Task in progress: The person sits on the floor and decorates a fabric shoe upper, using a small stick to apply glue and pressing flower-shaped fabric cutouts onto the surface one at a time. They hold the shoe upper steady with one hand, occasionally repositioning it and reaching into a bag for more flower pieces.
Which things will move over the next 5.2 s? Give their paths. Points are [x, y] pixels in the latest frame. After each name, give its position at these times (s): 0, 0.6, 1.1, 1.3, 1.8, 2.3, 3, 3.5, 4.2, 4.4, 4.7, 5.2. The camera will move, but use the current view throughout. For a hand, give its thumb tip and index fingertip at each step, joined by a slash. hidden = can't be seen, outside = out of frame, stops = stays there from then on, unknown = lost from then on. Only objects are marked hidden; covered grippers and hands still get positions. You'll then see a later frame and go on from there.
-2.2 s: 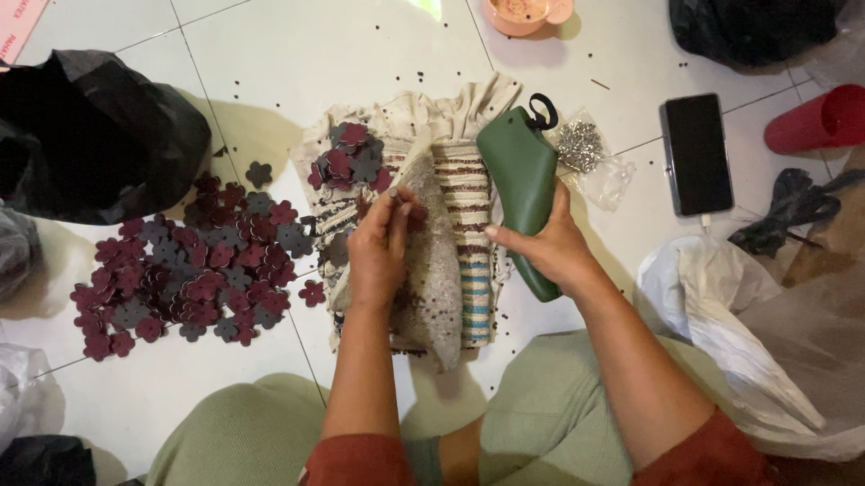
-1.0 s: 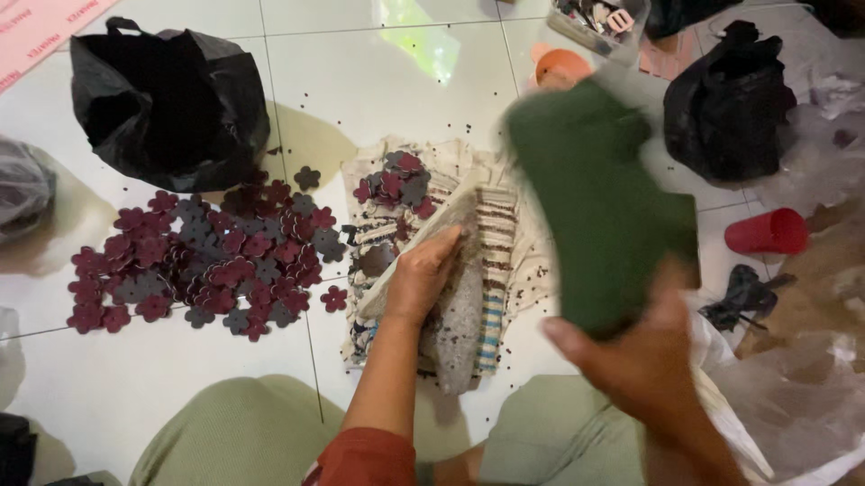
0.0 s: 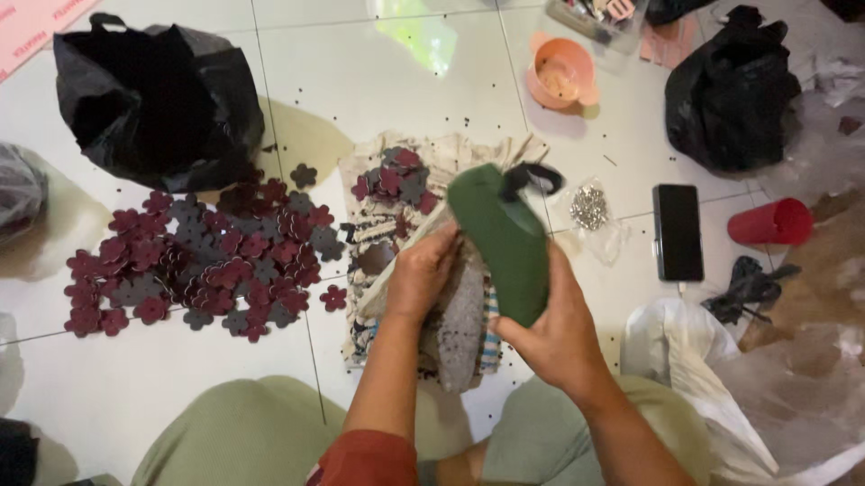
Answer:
green shoe last with black loop: [507, 240] [509, 273] [556, 243] stops
thin metal punch stick: hidden [396, 211] [459, 237] [438, 229] [366, 188] [354, 187] [431, 240] [435, 227] [434, 226] [436, 226] [438, 227] [456, 229]
left hand: [453, 244]/[456, 224] [407, 214]/[414, 208] [458, 246]/[454, 227] [440, 234]/[428, 223] [380, 190]/[363, 182] [368, 186]/[355, 186] [439, 252]/[440, 237] [444, 229]/[444, 218] [450, 231]/[451, 215] [452, 232]/[452, 217] [455, 232]/[456, 221] [463, 236]/[465, 218]
right hand: [500, 317]/[550, 237] [507, 338]/[541, 263] [536, 282]/[566, 236] stops

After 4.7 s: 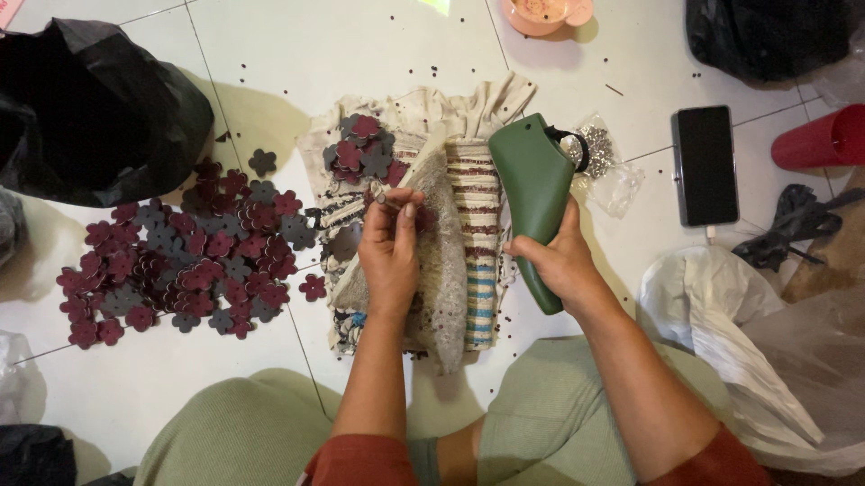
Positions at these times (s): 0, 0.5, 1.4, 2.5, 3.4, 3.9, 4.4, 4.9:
green shoe last with black loop: [535, 193] [535, 195] [758, 351] [506, 192] [459, 259] [531, 216] [530, 217] [521, 211]
thin metal punch stick: [389, 204] [409, 204] hidden hidden [379, 197] [406, 213] [211, 223] [276, 268]
left hand: [409, 207]/[410, 194] [418, 212]/[417, 190] [420, 224]/[417, 201] [412, 229]/[409, 199] [382, 207]/[386, 192] [412, 216]/[403, 205] [232, 226]/[245, 214] [287, 272]/[295, 257]
right hand: [513, 245]/[551, 187] [513, 245]/[552, 189] [531, 370]/[634, 236] [481, 320]/[544, 207] [474, 337]/[497, 249] [508, 261]/[553, 206] [501, 261]/[554, 204] [495, 256]/[555, 192]

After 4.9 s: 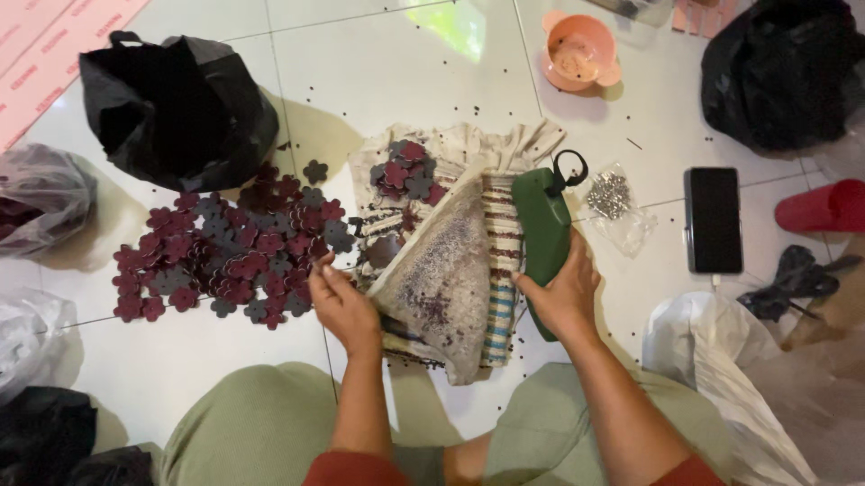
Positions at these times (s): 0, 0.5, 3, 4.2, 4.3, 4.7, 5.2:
green shoe last with black loop: [543, 240] [540, 235] [514, 199] [522, 201] stops
right hand: [515, 278]/[575, 226] [511, 272]/[566, 219] [491, 171]/[542, 144] outside outside outside [509, 454]/[514, 437]

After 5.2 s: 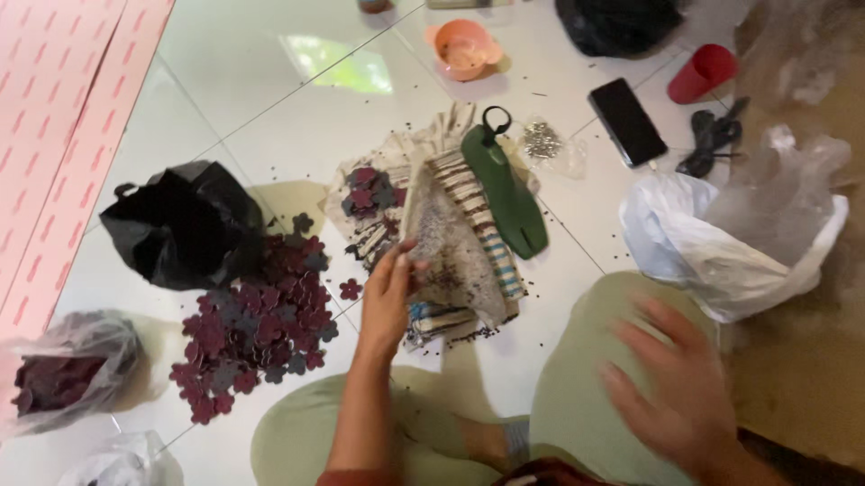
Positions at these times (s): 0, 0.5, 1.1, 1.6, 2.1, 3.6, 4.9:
thin metal punch stick: hidden hidden [347, 216] [370, 215] [364, 213] [399, 217] [420, 200]
maroon flower cutout: hidden [341, 175] [358, 189] [394, 206] [433, 205] [422, 207] [422, 207]
left hand: [401, 260]/[411, 244] [338, 205]/[349, 198] [356, 205]/[361, 202] [384, 214]/[386, 208] [375, 213]/[380, 204] [401, 219]/[406, 216] [419, 205]/[419, 196]
right hand: [609, 373]/[607, 352] [343, 186]/[337, 165] [372, 196]/[357, 184] [403, 201]/[400, 202] [434, 201]/[435, 209] [490, 248]/[528, 201] [486, 221]/[525, 166]

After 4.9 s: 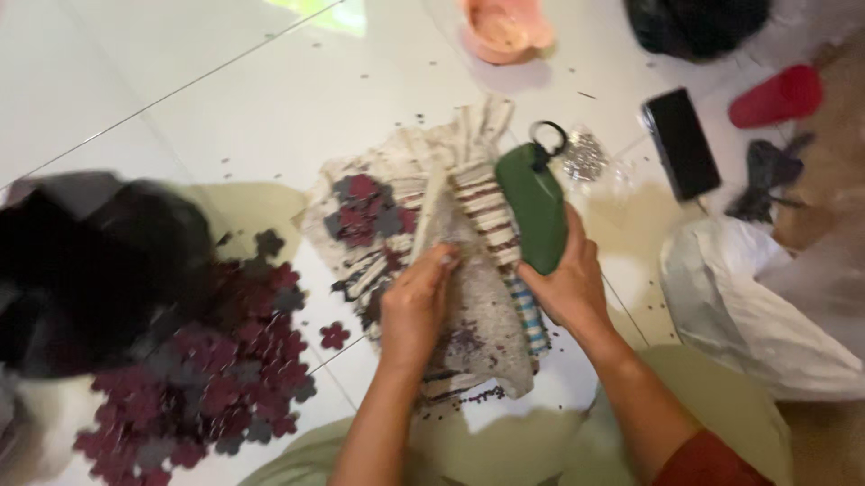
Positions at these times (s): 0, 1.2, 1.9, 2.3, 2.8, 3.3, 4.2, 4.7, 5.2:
green shoe last with black loop: [535, 209] [620, 261] [747, 327] [530, 289] [536, 291] [550, 265] [543, 264] stops
thin metal punch stick: [447, 257] hidden hidden hidden hidden [361, 240] [372, 221] [365, 223] [378, 224]
left hand: [446, 265]/[447, 252] [443, 270]/[452, 243] [448, 267]/[450, 244] [447, 260]/[443, 243] [380, 246]/[385, 240] [372, 255]/[359, 248] [389, 228]/[375, 230] [393, 234]/[368, 221] [406, 232]/[381, 225]
right hand: [518, 272]/[576, 208] [564, 387]/[603, 273] [553, 386]/[603, 294] [526, 372]/[565, 289] [529, 364]/[566, 290] [532, 323]/[568, 265] [523, 323]/[572, 266] stops

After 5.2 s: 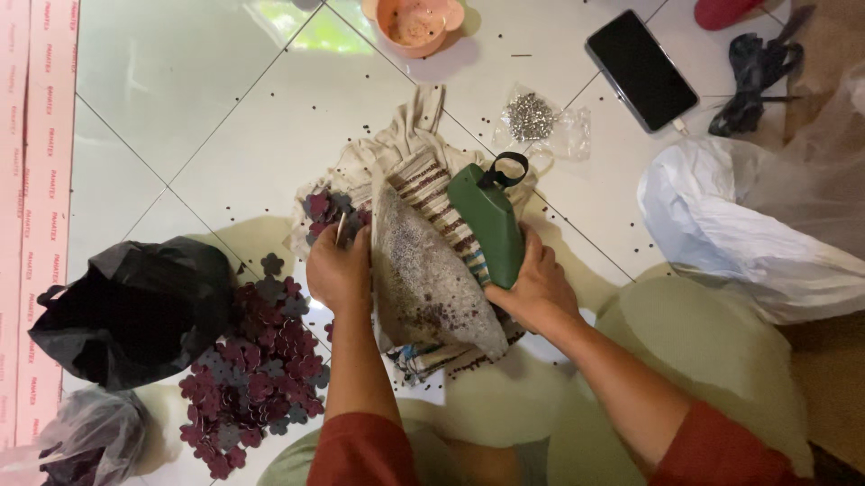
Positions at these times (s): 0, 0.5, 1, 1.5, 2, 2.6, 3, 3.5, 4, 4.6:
green shoe last with black loop: [491, 227] [492, 225] [492, 223] [491, 222] [491, 223] [495, 216] [655, 209] [432, 249] [649, 291] [601, 222]
thin metal punch stick: [341, 228] [354, 234] [336, 242] [365, 253] [372, 250] [386, 245] hidden hidden hidden hidden
maroon flower cutout: hidden [385, 234] [399, 246] [399, 246] [399, 246] [399, 246] hidden hidden hidden hidden
left hand: [365, 230]/[346, 228] [373, 232]/[372, 241] [352, 240]/[357, 235] [367, 251]/[365, 245] [376, 251]/[374, 244] [392, 248]/[391, 239] [398, 241]/[391, 229] [406, 244]/[390, 221] [401, 234]/[391, 223] [400, 236]/[391, 226]
right hand: [488, 292]/[529, 222] [486, 292]/[527, 222] [488, 291]/[530, 221] [489, 292]/[530, 221] [489, 292]/[531, 222] [499, 288]/[534, 214] [488, 347]/[523, 254] [459, 321]/[471, 229] [459, 352]/[489, 250] [459, 332]/[469, 252]

